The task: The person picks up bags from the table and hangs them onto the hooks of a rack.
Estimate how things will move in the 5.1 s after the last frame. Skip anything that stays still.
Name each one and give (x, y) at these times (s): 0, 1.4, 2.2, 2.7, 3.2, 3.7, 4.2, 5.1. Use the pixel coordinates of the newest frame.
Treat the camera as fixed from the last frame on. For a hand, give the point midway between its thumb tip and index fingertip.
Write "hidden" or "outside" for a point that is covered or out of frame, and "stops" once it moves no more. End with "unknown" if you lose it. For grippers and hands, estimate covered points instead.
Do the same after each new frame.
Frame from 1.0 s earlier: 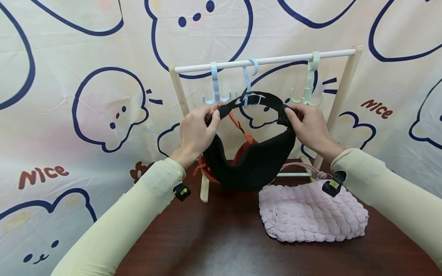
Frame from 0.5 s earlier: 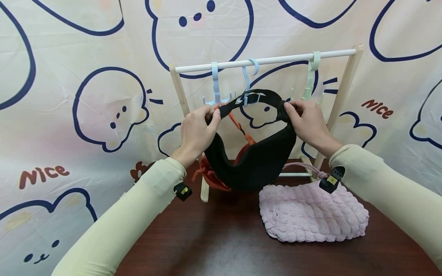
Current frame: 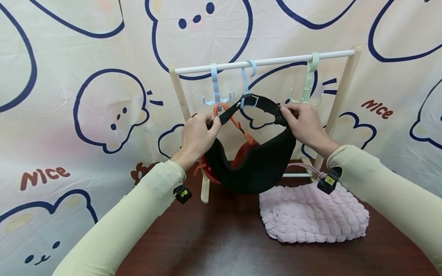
black waist bag: (250, 171) (249, 171) (247, 174) (246, 178) (247, 178) (247, 181) stops
left hand: (210, 124) (212, 127) (214, 130) (215, 134) (218, 135) (220, 140) (221, 142) (223, 144)
right hand: (276, 110) (268, 107) (262, 117) (261, 120) (261, 128) (259, 132) (257, 133) (254, 137)

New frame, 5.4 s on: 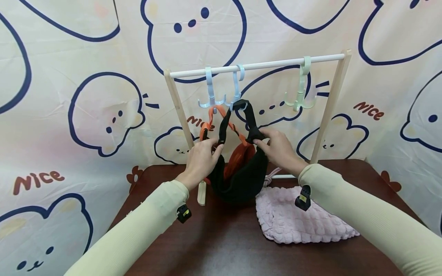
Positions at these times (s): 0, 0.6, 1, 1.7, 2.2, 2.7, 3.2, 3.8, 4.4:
right hand: (248, 139) (249, 137) (250, 138) (253, 135) (254, 133) (256, 133) (258, 132) stops

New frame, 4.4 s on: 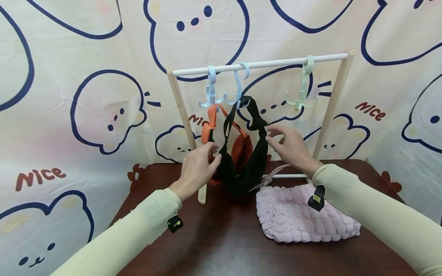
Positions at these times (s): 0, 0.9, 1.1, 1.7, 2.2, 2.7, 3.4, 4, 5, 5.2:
left hand: (216, 152) (226, 162) (227, 164) (231, 173) (235, 181) (239, 187) (245, 191) (254, 194) (261, 189) (262, 189)
right hand: (262, 133) (265, 150) (265, 153) (268, 166) (271, 173) (273, 181) (278, 185) (286, 187) (305, 182) (307, 182)

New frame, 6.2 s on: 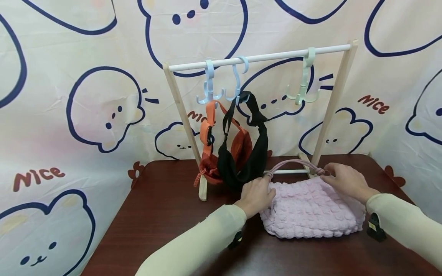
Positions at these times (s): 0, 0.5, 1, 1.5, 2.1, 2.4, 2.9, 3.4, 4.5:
pink quilted handbag: (311, 208) (311, 208) (311, 208) (311, 208) (307, 214) (307, 220) (304, 232) (300, 241) (298, 243)
left hand: (268, 183) (268, 180) (269, 181) (271, 181) (268, 185) (264, 185) (258, 194) (252, 201) (249, 208)
right hand: (319, 175) (317, 173) (315, 172) (314, 174) (314, 179) (313, 181) (309, 190) (304, 198) (300, 205)

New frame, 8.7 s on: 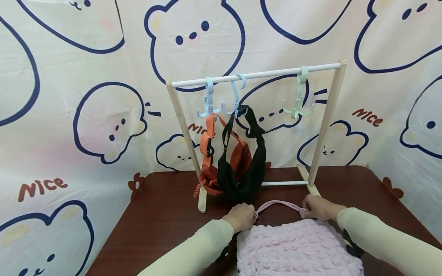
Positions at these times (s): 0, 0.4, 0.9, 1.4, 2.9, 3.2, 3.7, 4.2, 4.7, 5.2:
pink quilted handbag: (298, 254) (298, 254) (298, 254) (298, 255) (299, 252) (301, 251) (302, 249) (305, 247) (308, 245) (309, 245)
left hand: (248, 220) (248, 221) (248, 221) (249, 220) (251, 215) (252, 214) (253, 213) (255, 211) (257, 208) (258, 207)
right hand: (300, 216) (299, 215) (301, 215) (301, 213) (304, 208) (305, 207) (307, 205) (309, 202) (313, 198) (314, 197)

